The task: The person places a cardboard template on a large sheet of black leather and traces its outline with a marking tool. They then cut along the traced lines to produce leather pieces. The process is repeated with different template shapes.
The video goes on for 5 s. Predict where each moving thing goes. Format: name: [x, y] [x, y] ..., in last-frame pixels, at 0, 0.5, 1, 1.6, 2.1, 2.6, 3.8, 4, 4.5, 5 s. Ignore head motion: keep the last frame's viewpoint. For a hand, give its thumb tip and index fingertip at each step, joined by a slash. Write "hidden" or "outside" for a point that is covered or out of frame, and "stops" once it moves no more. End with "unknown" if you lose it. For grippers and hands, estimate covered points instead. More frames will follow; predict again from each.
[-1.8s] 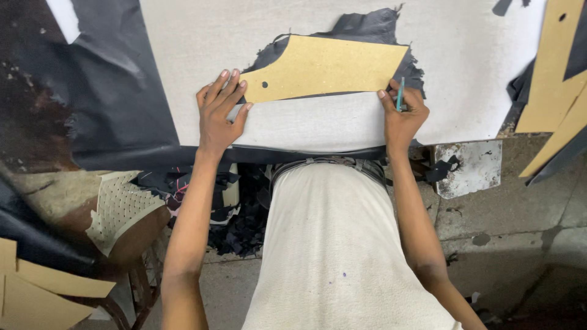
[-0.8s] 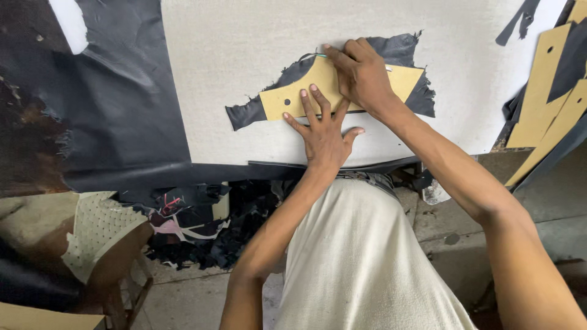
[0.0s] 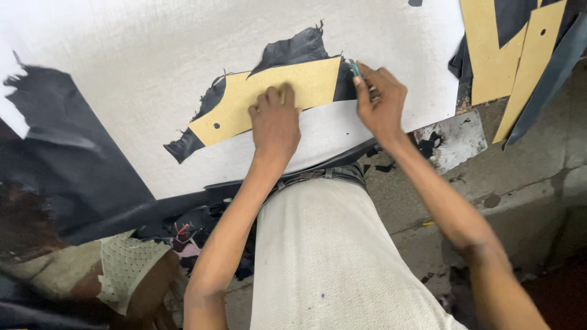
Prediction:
small cardboard template: [268, 87] [277, 106] [268, 94] [264, 98] [278, 85] [266, 101] [284, 91] [286, 91] [294, 87] [293, 88]
teal cutting knife: [354, 69] [345, 96] [337, 76] [327, 49] [303, 44] [277, 39] [237, 147] [206, 131] [230, 142] hidden
curved black leather scrap: hidden hidden hidden [204, 96] [204, 96] [221, 93] hidden hidden hidden hidden
left hand: [303, 108]/[291, 72] [323, 109]/[344, 68] [315, 101]/[331, 64] [258, 132]/[243, 108] [283, 144]/[262, 121] [282, 142]/[252, 116] [220, 109]/[263, 83] [223, 106]/[271, 71] [243, 100]/[274, 65] [255, 96]/[272, 70]
right hand: [360, 74]/[357, 62] [341, 109]/[343, 101] [403, 103]/[405, 98] [343, 52]/[341, 50] [222, 121]/[201, 110] [270, 83]/[245, 80] [246, 155]/[236, 141] [212, 141]/[203, 123] [238, 152]/[229, 134] [251, 144]/[227, 136]

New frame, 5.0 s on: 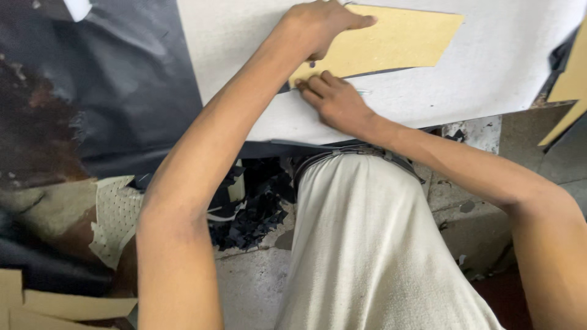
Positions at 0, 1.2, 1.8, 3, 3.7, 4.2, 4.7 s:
small cardboard template: [381, 44] [380, 122] [555, 18] hidden hidden hidden hidden
small black leather piece: [381, 72] [421, 67] [577, 54] outside stops
teal cutting knife: hidden [531, 41] outside [450, 85] [424, 147] [510, 139] outside
large black leather sheet: [128, 92] [128, 92] [128, 92] [128, 92] [143, 87] [90, 183] [294, 57]
black leather scrap with thin tail: [283, 88] hidden [372, 88] hidden hidden hidden hidden
left hand: [336, 44]/[360, 19] [376, 88]/[389, 86] [313, 70]/[290, 58] [254, 226]/[286, 193] [119, 49]/[56, 20] outside outside
right hand: [319, 97]/[299, 82] [530, 47]/[512, 50] [577, 69]/[581, 66] [427, 84]/[418, 84] [411, 154]/[422, 147] [484, 145]/[494, 150] outside

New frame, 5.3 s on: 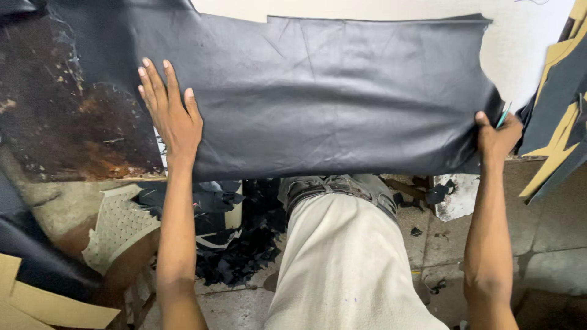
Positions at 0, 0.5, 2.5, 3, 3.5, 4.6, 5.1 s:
teal cutting knife: [503, 116] [512, 117] [496, 33] [494, 20] [538, 91] [489, 151] [482, 30]
large black leather sheet: [321, 96] [332, 95] [308, 101] [310, 74] [316, 72] [364, 87] [366, 74]
left hand: [189, 90]/[165, 63] [292, 80]/[261, 53] unknown
right hand: [476, 113]/[488, 116] [489, 112]/[499, 95] [454, 39]/[491, 9] [466, 11]/[473, 15] [520, 79]/[521, 84] [485, 153]/[487, 146] [475, 10]/[463, 10]

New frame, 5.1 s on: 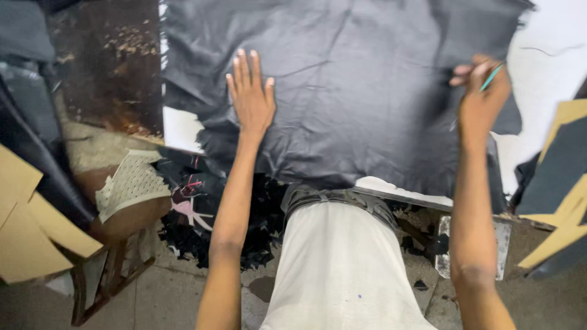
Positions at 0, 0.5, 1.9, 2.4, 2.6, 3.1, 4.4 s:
teal cutting knife: [491, 78] hidden [489, 205] [452, 204] [454, 178] [463, 168] [453, 132]
large black leather sheet: [339, 92] [203, 147] stops
large cardboard template: hidden outside [431, 103] [353, 113] [315, 112] [313, 117] [292, 120]
left hand: [276, 80]/[257, 52] [230, 90]/[211, 72] [231, 146]/[220, 125] [194, 110]/[189, 94] [195, 111]/[187, 95] [206, 113]/[189, 96] [207, 122]/[181, 105]
right hand: [484, 57]/[474, 55] [485, 28]/[485, 24] [513, 182]/[522, 172] [457, 179]/[449, 172] [435, 159]/[449, 155] [433, 156]/[438, 151] [426, 116]/[439, 119]

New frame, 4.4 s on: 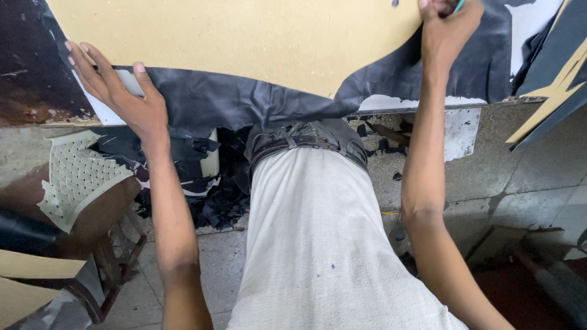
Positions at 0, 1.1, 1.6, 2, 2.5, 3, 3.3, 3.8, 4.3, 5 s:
teal cutting knife: [458, 6] outside outside hidden hidden hidden [502, 32] hidden hidden [512, 8]
large black leather sheet: [275, 101] [259, 99] [275, 103] [311, 108] [322, 107] stops
large cardboard template: [257, 37] [270, 38] [270, 38] [270, 38] [331, 17] [333, 21] [331, 17] [442, 96] [428, 58] [335, 24]
left hand: [137, 69]/[86, 50] [150, 75]/[145, 87] [179, 94]/[178, 106] [226, 108]/[220, 115] [217, 94]/[191, 74] [219, 112]/[206, 96] [211, 115]/[201, 100] [225, 209]/[226, 201] [127, 198]/[132, 195] [227, 103]/[216, 92]

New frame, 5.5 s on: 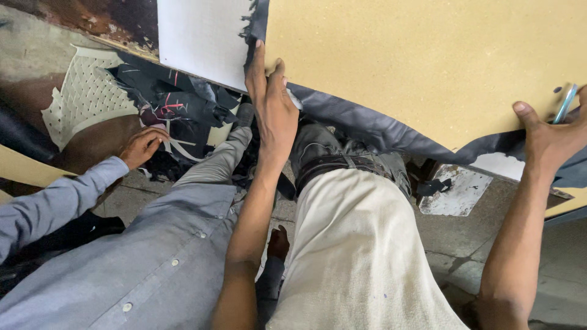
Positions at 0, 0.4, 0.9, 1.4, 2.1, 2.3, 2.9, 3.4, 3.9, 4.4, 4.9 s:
teal cutting knife: [565, 104] [580, 147] [420, 262] [456, 255] [575, 119] [530, 33] [405, 2] outside outside outside outside
large cardboard template: [422, 60] [430, 68] [367, 71] [377, 65] [399, 33] [412, 30] [439, 58] [431, 44] [395, 9] [406, 34] [407, 27]
left hand: [285, 83]/[281, 61] [329, 85]/[298, 10] [314, 79]/outside [312, 82]/outside [324, 77]/outside [332, 75]/outside [372, 62]/[324, 16] [377, 65]/[336, 28] [377, 68]/[327, 3] [376, 75]/[328, 11] [375, 71]/[320, 3]
right hand: [517, 115]/[571, 93] outside [413, 221]/[414, 223] [443, 209]/[454, 212] outside [551, 13]/outside [277, 44]/[253, 49] [304, 37]/[287, 35] outside outside outside

